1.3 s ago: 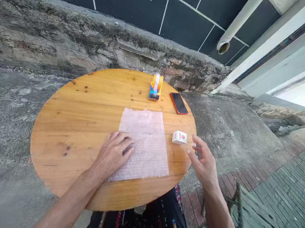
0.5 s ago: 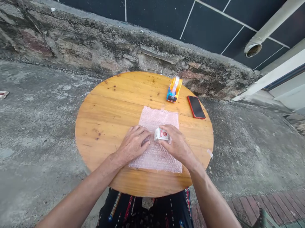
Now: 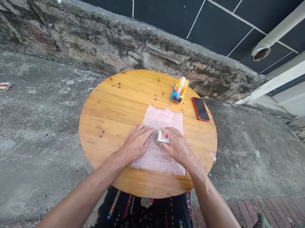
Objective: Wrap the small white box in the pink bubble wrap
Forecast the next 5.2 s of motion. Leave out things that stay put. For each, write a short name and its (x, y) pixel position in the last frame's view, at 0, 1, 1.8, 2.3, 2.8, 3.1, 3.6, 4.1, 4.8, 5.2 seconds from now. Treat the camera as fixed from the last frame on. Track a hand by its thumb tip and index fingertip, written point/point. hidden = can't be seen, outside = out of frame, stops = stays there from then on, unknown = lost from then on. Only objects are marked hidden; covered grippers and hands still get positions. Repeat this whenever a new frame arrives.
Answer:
small white box: (164, 136) (164, 136) (164, 136) (164, 136) (164, 136) (164, 136) (165, 135) (168, 134) (184, 136) (184, 136)
pink bubble wrap sheet: (161, 139) (161, 139) (164, 140) (168, 132) (167, 130) (170, 130) (168, 137) (167, 139) (168, 130) (167, 128)
left hand: (149, 137)/(156, 131) (146, 135)/(155, 132) (147, 132)/(152, 131) (159, 141)/(160, 143) (160, 132)/(161, 133) (158, 138)/(159, 140) (157, 154)/(159, 157) (157, 154)/(158, 158) (161, 140)/(163, 141) (163, 131)/(162, 131)
right hand: (164, 142)/(160, 130) (176, 168)/(171, 166) (172, 167)/(169, 171) (176, 150)/(177, 141) (177, 136)/(175, 130) (187, 142)/(182, 140) (167, 141)/(162, 128) (170, 139)/(164, 126) (179, 147)/(177, 136) (178, 135)/(177, 125)

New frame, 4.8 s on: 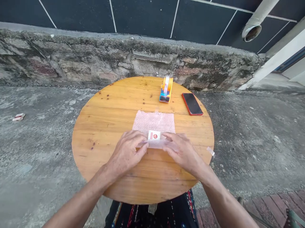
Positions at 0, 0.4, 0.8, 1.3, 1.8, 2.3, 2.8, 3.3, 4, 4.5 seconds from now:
left hand: (145, 143)/(148, 144) (149, 134)/(149, 134) (149, 134)/(149, 134) (150, 136)/(152, 126) (141, 138)/(146, 133) (147, 153)/(158, 143) (125, 163)/(120, 154) (140, 147)/(141, 148) (145, 142)/(140, 142) (144, 142)/(141, 143)
right hand: (166, 148)/(162, 137) (167, 135)/(164, 126) (162, 145)/(156, 141) (160, 145)/(154, 140) (159, 148)/(153, 144) (160, 146)/(153, 143) (159, 147)/(152, 142) (159, 147)/(153, 143) stops

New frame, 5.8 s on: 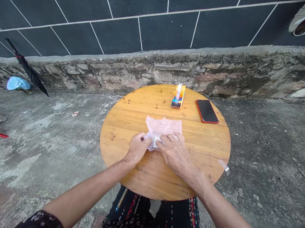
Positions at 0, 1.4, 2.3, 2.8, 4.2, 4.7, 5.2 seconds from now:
pink bubble wrap sheet: (163, 134) (160, 133) (160, 132) (164, 131) (153, 133) (155, 132) (159, 134)
left hand: (151, 139)/(146, 143) (147, 137)/(143, 144) (155, 136)/(152, 142) (160, 143)/(160, 144) (142, 140)/(141, 144) (148, 137)/(147, 141) (152, 135)/(149, 141)
right hand: (163, 147)/(158, 144) (164, 145)/(156, 142) (162, 145)/(156, 129) (165, 144)/(158, 127) (160, 145)/(156, 146) (161, 144)/(155, 143) (161, 145)/(152, 128)

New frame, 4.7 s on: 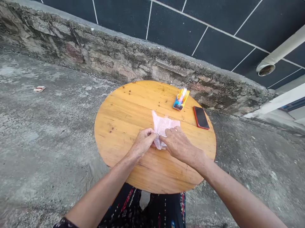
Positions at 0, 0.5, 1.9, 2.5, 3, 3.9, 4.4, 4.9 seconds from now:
pink bubble wrap sheet: (164, 131) (169, 133) (174, 132) (174, 132) (174, 132) (175, 134) stops
left hand: (158, 135)/(156, 138) (163, 134)/(160, 139) (164, 149)/(175, 146) (163, 146)/(170, 140) (164, 148)/(173, 144) (166, 148)/(173, 148) (166, 148)/(171, 148) (167, 147)/(166, 150)
right hand: (168, 143)/(162, 141) (168, 144)/(162, 126) (170, 143)/(167, 129) (167, 145)/(169, 128) (168, 145)/(169, 128) (180, 146)/(175, 144) (190, 148)/(189, 145) (186, 147)/(186, 141)

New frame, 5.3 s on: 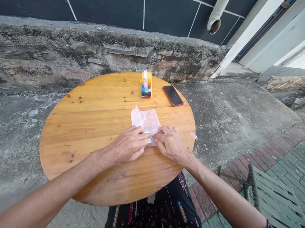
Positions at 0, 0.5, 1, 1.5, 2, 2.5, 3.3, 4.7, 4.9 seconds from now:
small white box: (146, 138) (146, 138) (146, 138) (146, 138) (146, 138) (146, 138) (142, 143) (145, 141) (145, 141)
left hand: (143, 145)/(144, 148) (143, 144)/(141, 150) (143, 145)/(144, 149) (141, 145)/(145, 146) (141, 146)/(147, 147) (140, 148)/(149, 143) (140, 149)/(146, 145) (142, 141)/(142, 140) (142, 142)/(142, 139)
right hand: (157, 140)/(153, 140) (161, 137)/(164, 135) (157, 138)/(156, 137) (152, 136)/(148, 136) (147, 137)/(142, 136) (152, 140)/(144, 135) (149, 143)/(141, 140) (150, 143)/(145, 132) (154, 130)/(149, 129)

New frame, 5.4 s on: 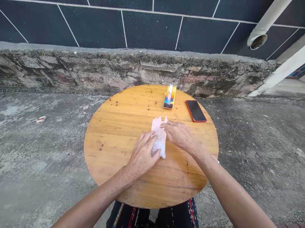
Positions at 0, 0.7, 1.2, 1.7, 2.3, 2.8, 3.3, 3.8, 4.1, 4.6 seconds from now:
right hand: (167, 130)/(160, 130) (169, 130)/(165, 133) (162, 131)/(161, 133) (158, 132)/(157, 133) (157, 130)/(154, 132) (161, 128)/(155, 128) (167, 138)/(160, 139) (166, 158)/(162, 141) (161, 156)/(159, 141) (160, 155)/(158, 142)

